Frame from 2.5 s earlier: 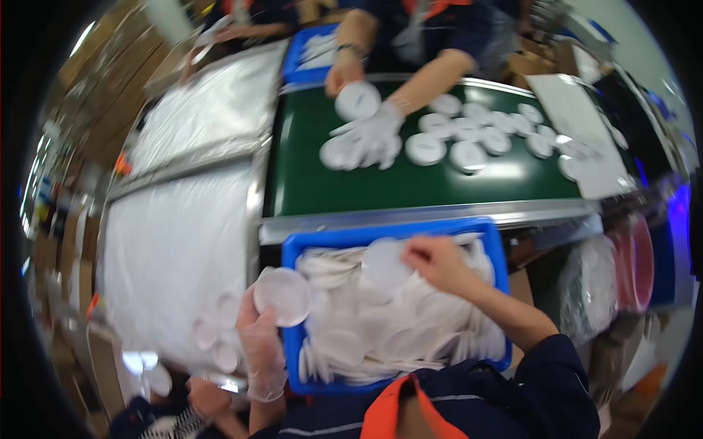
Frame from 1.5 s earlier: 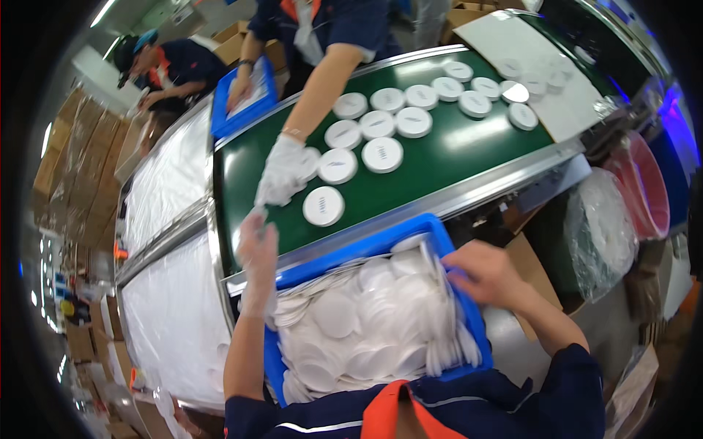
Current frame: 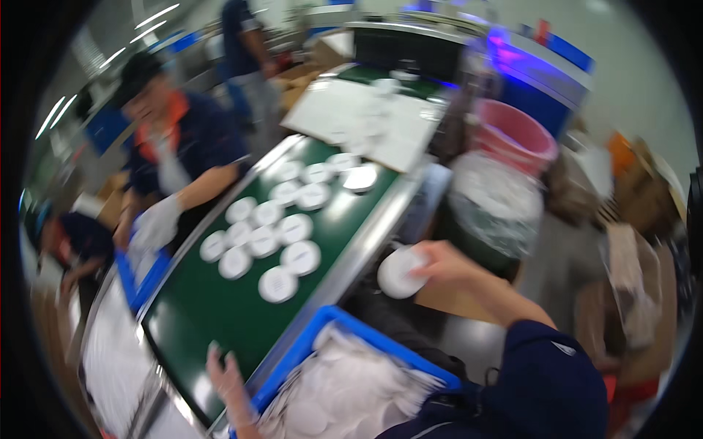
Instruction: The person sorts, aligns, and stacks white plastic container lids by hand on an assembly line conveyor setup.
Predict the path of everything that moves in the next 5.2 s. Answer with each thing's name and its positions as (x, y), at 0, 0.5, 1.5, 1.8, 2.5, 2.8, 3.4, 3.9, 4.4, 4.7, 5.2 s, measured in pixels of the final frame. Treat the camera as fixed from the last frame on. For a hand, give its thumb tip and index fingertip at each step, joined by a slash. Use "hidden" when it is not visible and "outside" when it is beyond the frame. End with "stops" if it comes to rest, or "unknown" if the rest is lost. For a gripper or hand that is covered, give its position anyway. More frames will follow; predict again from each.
white plastic lid: (401, 273) (518, 142) hidden hidden hidden hidden hidden hidden hidden hidden hidden
white plastic lid: (278, 284) (278, 284) (229, 387) (228, 387) (260, 390) (192, 421) outside outside outside outside outside
white plastic lid: (301, 258) (301, 258) (301, 258) (301, 258) (301, 258) (294, 275) (267, 324) stops
thin white liner disc: hidden hidden hidden hidden (281, 386) (197, 422) outside outside outside outside (239, 436)
left hand: (232, 354)/(217, 343) (248, 340)/(229, 326) (212, 388)/(226, 363) (214, 389)/(229, 363) (285, 385)/(276, 374) (191, 419)/(190, 411) outside outside outside outside outside/(226, 433)
right hand: (422, 260)/(419, 255) (433, 251)/(431, 245) (330, 409)/(310, 400) (321, 415)/(312, 409) (275, 376)/(268, 366) (293, 304)/(286, 268) (313, 331)/(300, 304) (276, 308)/(274, 300) (284, 327)/(293, 324) (288, 324)/(297, 320) (294, 316)/(297, 313)

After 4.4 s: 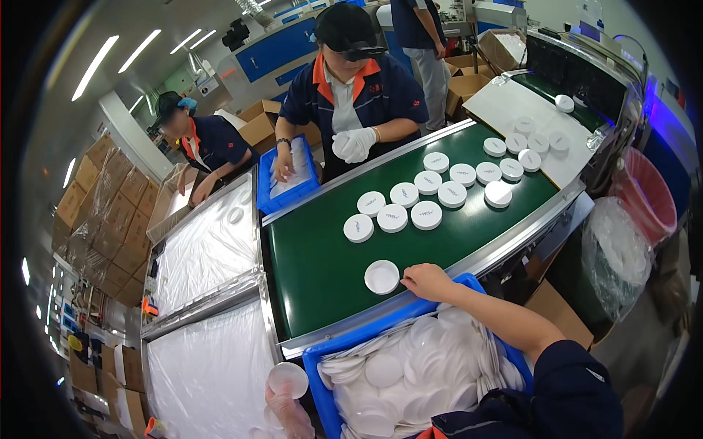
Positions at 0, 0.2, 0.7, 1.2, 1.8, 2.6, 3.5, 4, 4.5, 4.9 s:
white plastic lid: (288, 381) (294, 383) (273, 369) (224, 373) stops
white plastic lid: (382, 277) (382, 277) (382, 277) (382, 277) (357, 282) (360, 302) (231, 368) (237, 370) stops
white plastic lid: (358, 228) (358, 228) (358, 228) (358, 228) (358, 228) (358, 228) (358, 228) (319, 243) (314, 307) (310, 316)
thin white liner disc: (288, 381) (293, 384) (297, 363) hidden hidden hidden hidden hidden hidden hidden
left hand: (283, 385)/(280, 373) (289, 380)/(287, 373) (287, 367)/(285, 356) (290, 324)/(277, 318) (351, 279)/(332, 271) (364, 303)/(369, 298) (242, 364)/(236, 366) (330, 261)/(307, 237) (294, 304)/(318, 292) (292, 314)/(317, 297)
right hand: (402, 281)/(410, 282) (407, 280)/(415, 280) (416, 275)/(419, 274) (408, 295)/(407, 289) (382, 368)/(375, 361) (382, 298)/(390, 296) (389, 384)/(381, 376) (388, 403)/(383, 399) (379, 401)/(377, 397) (383, 362)/(381, 350)

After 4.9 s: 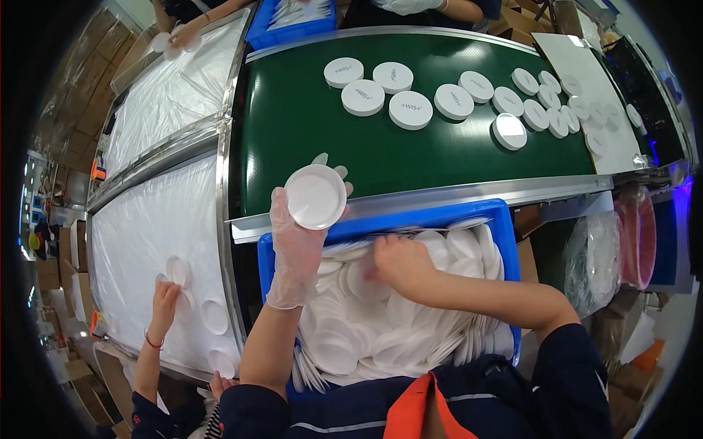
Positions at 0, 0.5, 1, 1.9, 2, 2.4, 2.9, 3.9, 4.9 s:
white plastic lid: (315, 196) (358, 208) (244, 203) (177, 264) stops
white plastic lid: (362, 97) (362, 97) (362, 97) (379, 160) (382, 185) (375, 215) (174, 217) (182, 217) (182, 217)
white plastic lid: (411, 110) (411, 110) (411, 110) (411, 110) (411, 110) (411, 110) (411, 110) (361, 213) hidden
thin white liner disc: (370, 277) (364, 211) (246, 202) hidden hidden hidden hidden hidden hidden
thin white liner disc: hidden hidden hidden (395, 164) (388, 187) hidden hidden hidden hidden
left hand: (274, 183)/(317, 163) (318, 193)/(357, 181) (214, 215)/(218, 203) (341, 123)/(380, 127) (364, 154)/(393, 155) (384, 234)/(367, 202) (182, 206)/(174, 204) (314, 190)/(363, 178) (218, 231)/(189, 213)
right hand: (376, 274)/(378, 258) (384, 204)/(387, 202) (368, 230)/(362, 207) (423, 161)/(423, 157) (412, 176)/(414, 164) (390, 217)/(380, 187) (394, 278)/(392, 258) (412, 279)/(412, 274) (393, 326)/(383, 317)

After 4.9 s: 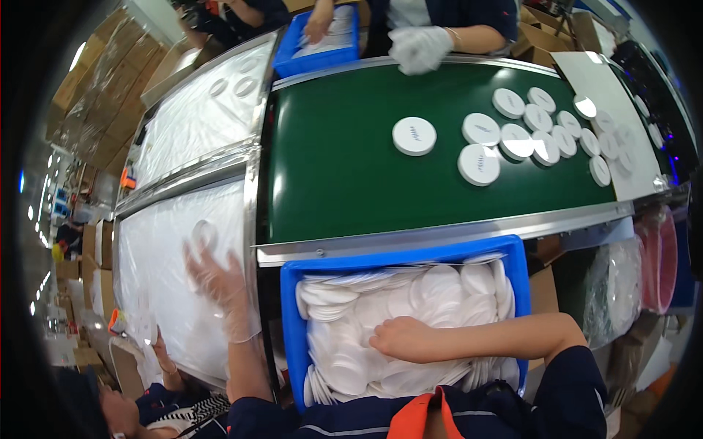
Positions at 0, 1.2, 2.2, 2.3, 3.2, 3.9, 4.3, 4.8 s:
white plastic lid: (414, 136) (352, 245) (365, 258) (368, 260) (204, 261) (214, 260) stops
white plastic lid: (479, 164) (479, 164) (479, 164) (479, 164) (479, 164) (451, 182) (424, 289) (372, 248)
left hand: (231, 253)/(205, 235) (318, 228)/(356, 216) (374, 246)/(379, 237) (377, 249)/(380, 239) (198, 258)/(194, 254) (433, 208)/(426, 149) (401, 332)/(420, 250) (372, 276)/(364, 228)
right hand: (387, 352)/(379, 343) (415, 317)/(416, 306) (398, 245)/(404, 241) (398, 242)/(404, 236) (390, 370)/(388, 368) (383, 389)/(387, 380) (402, 387)/(401, 385) (443, 291)/(447, 285)

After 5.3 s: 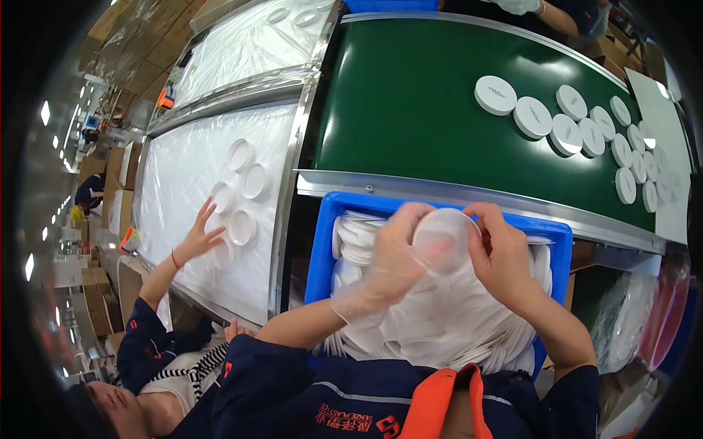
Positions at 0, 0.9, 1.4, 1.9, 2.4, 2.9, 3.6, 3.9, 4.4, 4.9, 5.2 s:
white plastic lid: (445, 239) (243, 210) stops
white plastic lid: (495, 94) (495, 94) (501, 193) (286, 129) (253, 167) stops
white plastic lid: (532, 116) (532, 116) (532, 116) (532, 116) (532, 116) (481, 201) (443, 304) (442, 301) (470, 251) (211, 256) (217, 258)
thin white liner disc: hidden hidden (489, 198) (287, 130) hidden hidden hidden hidden hidden hidden hidden
left hand: (442, 241)/(438, 218) (462, 109)/(466, 71) (483, 164)/(500, 175) (273, 140)/(278, 134) (397, 114)/(388, 77) (467, 231)/(496, 153) (419, 330)/(493, 264) (416, 323)/(484, 259) (479, 278)/(480, 251) (208, 239)/(203, 239) (414, 136)/(400, 98)
right hand: (460, 244)/(468, 217) (437, 280)/(442, 276) (507, 183)/(515, 183) (439, 283)/(437, 250) (407, 347)/(410, 344) (404, 363)/(402, 355) (415, 356)/(401, 338) (450, 330)/(440, 319) (480, 245)/(489, 238) (444, 278)/(447, 258) (421, 263)/(427, 249)

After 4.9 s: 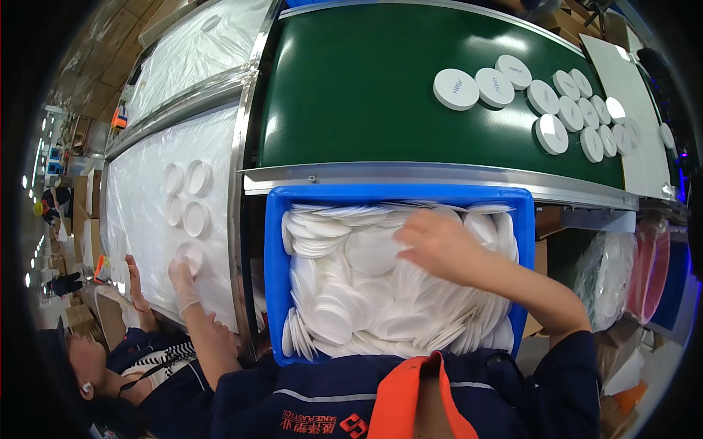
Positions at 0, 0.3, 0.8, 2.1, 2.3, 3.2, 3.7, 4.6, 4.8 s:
white plastic lid: (456, 89) (456, 89) (446, 165) (221, 267) stops
white plastic lid: (494, 87) (494, 87) (494, 87) (506, 97) (437, 165) (411, 236) (363, 228) (266, 234) (266, 234)
white plastic lid: (551, 134) (551, 134) (551, 134) (551, 134) (551, 134) (551, 134) (551, 134) (535, 130) (551, 149)
thin white liner disc: hidden hidden hidden hidden hidden (457, 237) (369, 218) hidden hidden
left hand: (185, 243)/(181, 245) (365, 122)/(350, 86) (423, 121)/(464, 142) (504, 109)/(480, 69) (399, 139)/(432, 136) (369, 197)/(411, 190) (353, 208)/(347, 195) (515, 147)/(507, 106) (521, 147)/(509, 126)
right hand: (407, 254)/(407, 234) (386, 244)/(390, 229) (474, 169)/(482, 167) (396, 332)/(400, 327) (417, 334)/(418, 328) (461, 264)/(463, 263) (408, 232)/(416, 203) (404, 315)/(407, 313) (527, 230)/(528, 231)

